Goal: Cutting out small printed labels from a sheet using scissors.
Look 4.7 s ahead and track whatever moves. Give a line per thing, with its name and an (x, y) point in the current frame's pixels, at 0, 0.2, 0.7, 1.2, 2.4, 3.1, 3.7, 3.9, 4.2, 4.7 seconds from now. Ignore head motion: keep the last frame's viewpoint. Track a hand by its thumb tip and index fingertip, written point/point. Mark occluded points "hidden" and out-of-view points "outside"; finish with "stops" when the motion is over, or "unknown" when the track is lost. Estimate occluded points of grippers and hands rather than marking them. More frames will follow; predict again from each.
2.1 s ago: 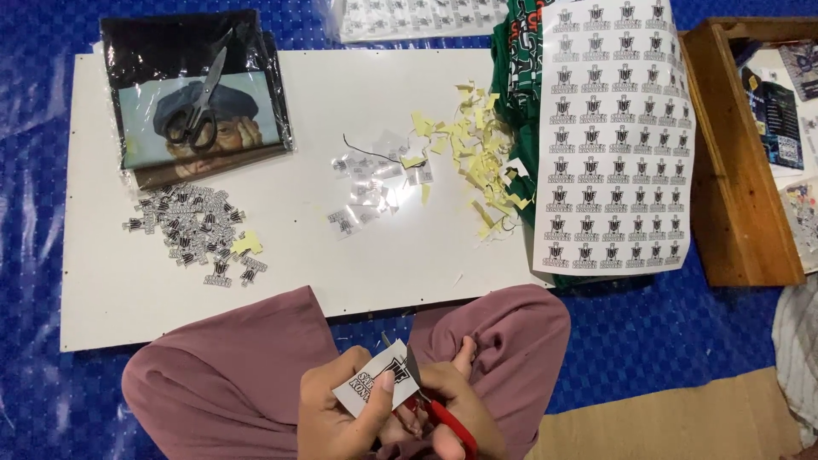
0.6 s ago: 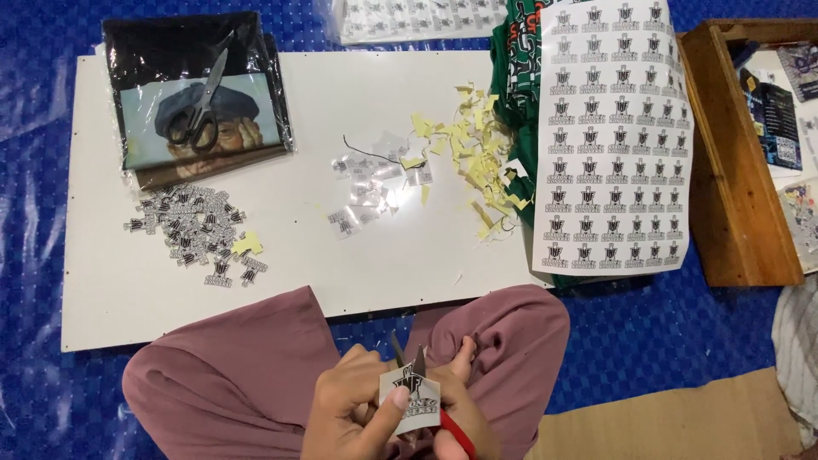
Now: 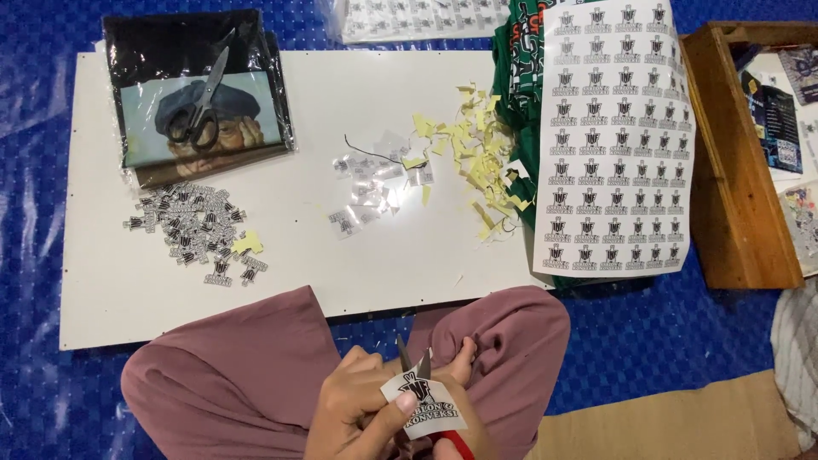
red-handled scissors: (432, 409) (432, 409) (428, 395) (417, 384) (415, 381) (446, 304) (421, 317) (409, 326) (407, 333) (396, 332)
small printed logo label: (423, 404) (422, 406) (416, 388) (415, 374) (399, 370) (397, 303) (372, 310) (364, 309) stops
left hand: (410, 399)/(410, 427) (407, 400)/(404, 429) (400, 384)/(399, 409) (399, 371)/(401, 393) (389, 359)/(389, 364) (385, 315)/(391, 307) (364, 319)/(372, 321) (355, 318)/(360, 313) stops
right hand: (478, 348)/(464, 337) (473, 344)/(461, 339) (466, 371)/(466, 354) (430, 415)/(418, 362) (394, 401)/(396, 387) (408, 315)/(419, 293) (392, 336)/(398, 296) (376, 350)/(385, 299) (367, 368)/(380, 293) (368, 376)/(380, 296)

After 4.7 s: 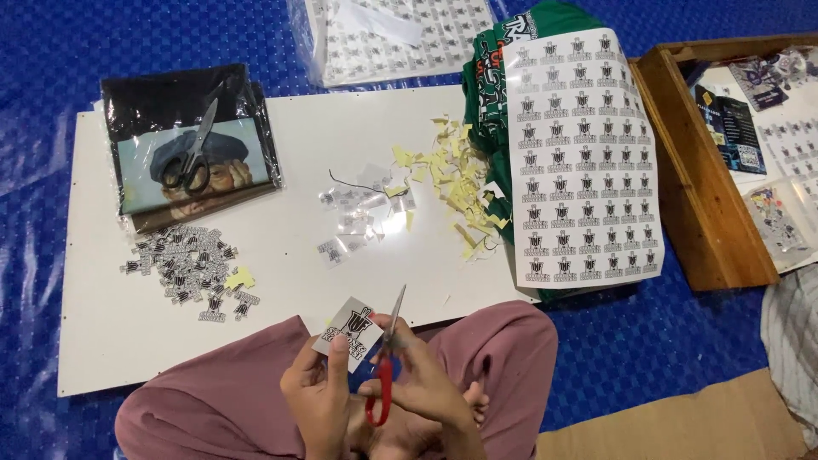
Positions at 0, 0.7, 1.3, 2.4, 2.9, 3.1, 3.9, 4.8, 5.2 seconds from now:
red-handled scissors: (386, 353) (404, 361) (411, 371) (409, 377) (407, 378) (408, 376) (405, 377) (411, 374) (412, 377)
small printed logo label: (349, 333) (365, 351) (379, 363) (380, 367) (378, 368) (381, 369) (378, 369) (363, 371) (373, 373)
left hand: (341, 342)/(348, 340) (359, 359)/(364, 362) (374, 368)/(376, 384) (378, 377)/(378, 386) (377, 378)/(376, 387) (379, 377)/(378, 389) (378, 377)/(374, 389) (360, 377)/(360, 386) (370, 380)/(365, 385)
right hand: (362, 397)/(370, 319) (398, 394)/(374, 338) (407, 405)/(381, 357) (412, 418)/(385, 374) (409, 414)/(382, 379) (399, 410)/(383, 381) (395, 405)/(376, 380) (408, 408)/(387, 348) (407, 413)/(392, 357)

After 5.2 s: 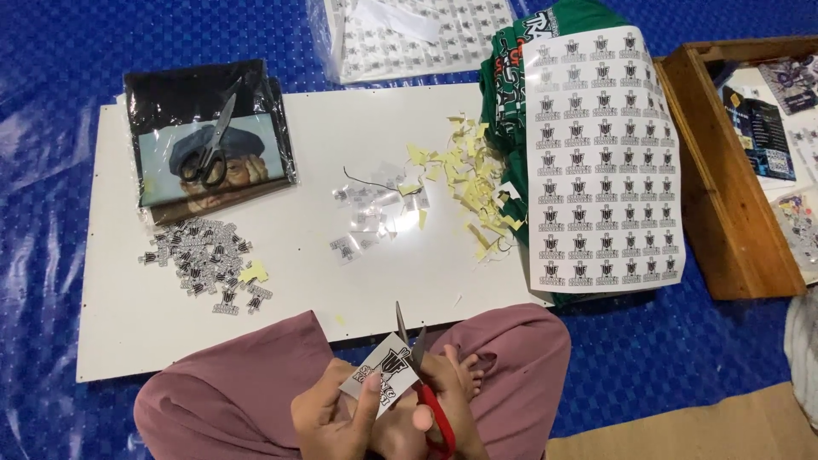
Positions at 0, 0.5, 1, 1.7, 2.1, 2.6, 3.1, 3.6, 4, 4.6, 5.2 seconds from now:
red-handled scissors: (421, 379) (418, 379) (416, 383) (407, 380) (425, 361) (453, 351) (447, 343) (445, 350) (446, 355) (442, 360) (437, 358)
small printed logo label: (381, 373) (377, 375) (377, 379) (362, 374) (359, 355) (395, 366) (385, 346) (381, 335) (380, 338) stops
left hand: (378, 380)/(373, 386) (374, 383)/(370, 389) (373, 386)/(369, 394) (351, 375)/(363, 371) (360, 362)/(363, 364) (390, 372)/(384, 375) (406, 357)/(403, 344) (395, 348)/(390, 338) (395, 351)/(391, 342) (396, 352)/(392, 347) (395, 351)/(379, 336)
right hand: (414, 415)/(401, 358) (416, 421)/(390, 370) (411, 417)/(394, 370) (420, 418)/(392, 397) (416, 379)/(396, 352) (418, 358)/(423, 338) (415, 344)/(424, 328) (408, 360)/(418, 334) (409, 359)/(417, 339) (410, 362)/(419, 340) (402, 360)/(411, 341)

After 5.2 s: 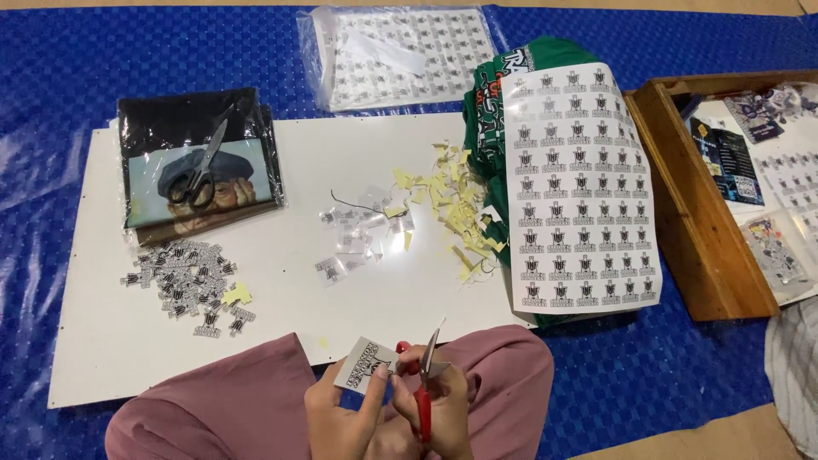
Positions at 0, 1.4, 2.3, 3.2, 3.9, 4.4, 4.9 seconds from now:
red-handled scissors: (423, 381) (382, 390) (394, 392) (395, 396) (397, 399) (395, 400) (400, 404)
small printed logo label: (366, 367) (338, 364) (354, 377) (354, 385) (357, 383) (357, 383) (355, 391)
left hand: (381, 374)/(366, 359) (355, 365)/(360, 362) (374, 380)/(372, 369) (378, 384)/(373, 379) (380, 384)/(367, 375) (379, 386)/(368, 376) (379, 393)/(360, 369)
right hand: (389, 383)/(397, 363) (369, 413)/(357, 374) (379, 402)/(372, 373) (383, 421)/(374, 374) (396, 436)/(380, 381) (405, 441)/(374, 405) (391, 401)/(380, 401)

